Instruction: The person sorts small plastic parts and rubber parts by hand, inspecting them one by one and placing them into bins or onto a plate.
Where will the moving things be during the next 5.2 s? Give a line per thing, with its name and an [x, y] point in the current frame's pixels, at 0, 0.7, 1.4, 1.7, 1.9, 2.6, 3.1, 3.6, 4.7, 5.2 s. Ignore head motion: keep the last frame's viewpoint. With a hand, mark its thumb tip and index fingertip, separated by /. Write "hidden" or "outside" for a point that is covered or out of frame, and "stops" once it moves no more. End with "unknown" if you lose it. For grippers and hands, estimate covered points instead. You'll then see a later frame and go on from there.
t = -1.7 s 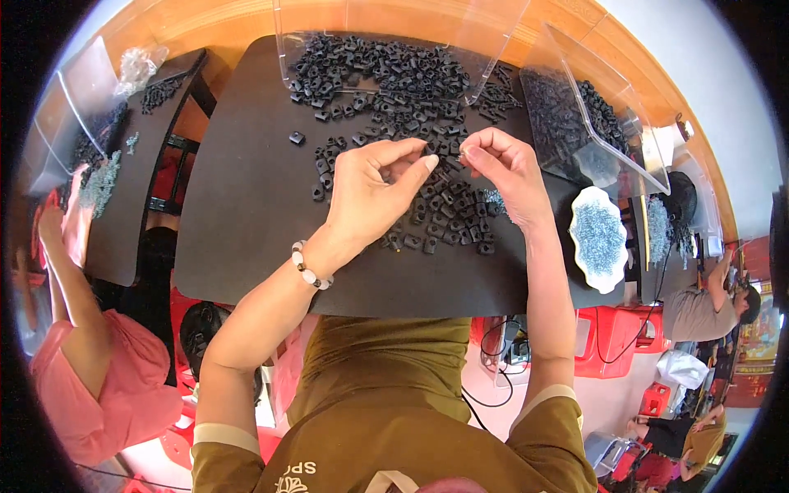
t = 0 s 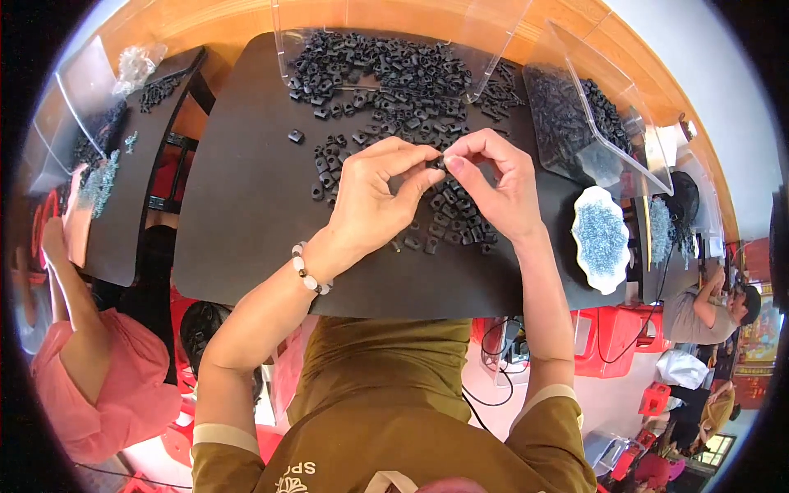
small black plastic housing: [440, 161] [423, 135] [427, 141] [429, 143] [429, 144] [440, 160] stops
left hand: [435, 176]/[435, 153] [420, 150]/[419, 135] [420, 154]/[418, 140] [420, 157]/[419, 143] [423, 158]/[421, 144] [437, 173]/[440, 154] stops
right hand: [452, 162]/[452, 156] [491, 157]/[489, 150] [469, 187]/[470, 183] [472, 186]/[475, 182] [471, 186]/[473, 180] [462, 169]/[460, 149] [455, 168]/[450, 157] [447, 168]/[445, 159] [455, 164]/[454, 159] [457, 164]/[454, 154]

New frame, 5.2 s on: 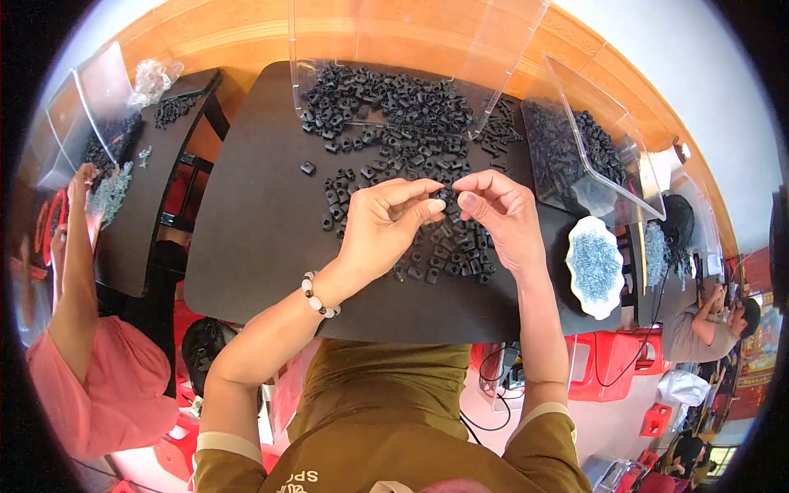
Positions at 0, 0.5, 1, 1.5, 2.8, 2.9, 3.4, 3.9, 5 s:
small black plastic housing: [445, 194] [446, 198] [450, 206] [449, 207] [445, 214] [444, 217] [443, 194] [448, 209] [445, 203]
left hand: [437, 207]/[440, 189] [438, 210]/[441, 191] [441, 217]/[447, 198] [442, 220]/[446, 201] [422, 216]/[443, 203] [421, 219]/[443, 204] [434, 207]/[438, 188] [438, 217]/[449, 194] [436, 214]/[443, 194]
right hand: [458, 200]/[456, 190] [471, 193]/[467, 189] [466, 202]/[467, 205] [463, 205]/[467, 211] [449, 210]/[459, 219] [445, 213]/[457, 223] [474, 182]/[450, 191] [467, 191]/[426, 204] [451, 198]/[456, 200]

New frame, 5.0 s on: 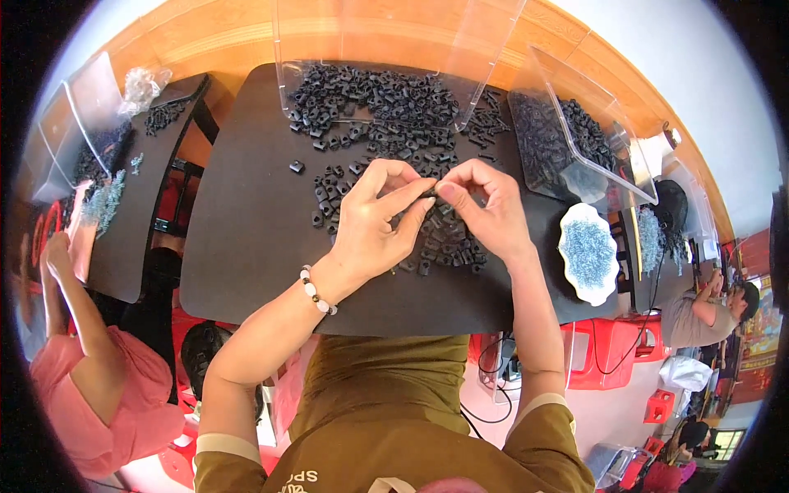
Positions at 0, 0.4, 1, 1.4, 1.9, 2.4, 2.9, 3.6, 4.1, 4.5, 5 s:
small black plastic housing: hidden hidden hidden hidden [434, 203] [437, 206] [435, 203] [438, 196] [432, 188] [407, 161] [400, 154]
left hand: [425, 205]/[431, 185] [425, 206]/[435, 193] [423, 211]/[432, 199] [432, 225]/[437, 206] [429, 216]/[432, 195] [432, 219]/[433, 198] [431, 215]/[432, 196] [436, 208]/[439, 190] [429, 200]/[430, 183] [407, 173]/[407, 159] [402, 167]/[399, 152]
right hand: [440, 188]/[445, 190] [590, 137]/[599, 136] [460, 222]/[464, 207] [448, 212]/[450, 209] [494, 167]/[492, 169] [492, 184]/[501, 183] [488, 171]/[487, 175] [447, 180]/[433, 186] [470, 167]/[458, 160] [482, 172]/[481, 170] [452, 187]/[449, 182]

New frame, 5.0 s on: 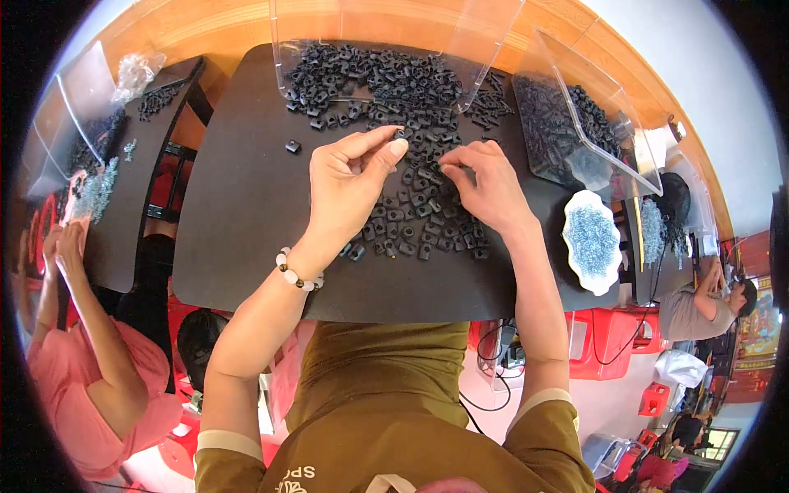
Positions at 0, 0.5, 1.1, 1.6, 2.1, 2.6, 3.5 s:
small black plastic housing: [401, 134] [412, 144] [412, 152] [407, 156] [406, 159] [411, 164] [439, 179]
left hand: [403, 148]/[400, 132] [412, 157]/[410, 143] [411, 163]/[411, 149] [407, 166]/[405, 150] [405, 168]/[404, 153] [410, 174]/[408, 156] [430, 193]/[436, 171]
right hand: [454, 170]/[451, 165] [442, 168]/[442, 160] [437, 172]/[436, 166] [442, 158]/[440, 146] [437, 154]/[447, 153] [439, 154]/[443, 149] [455, 171]/[458, 179]

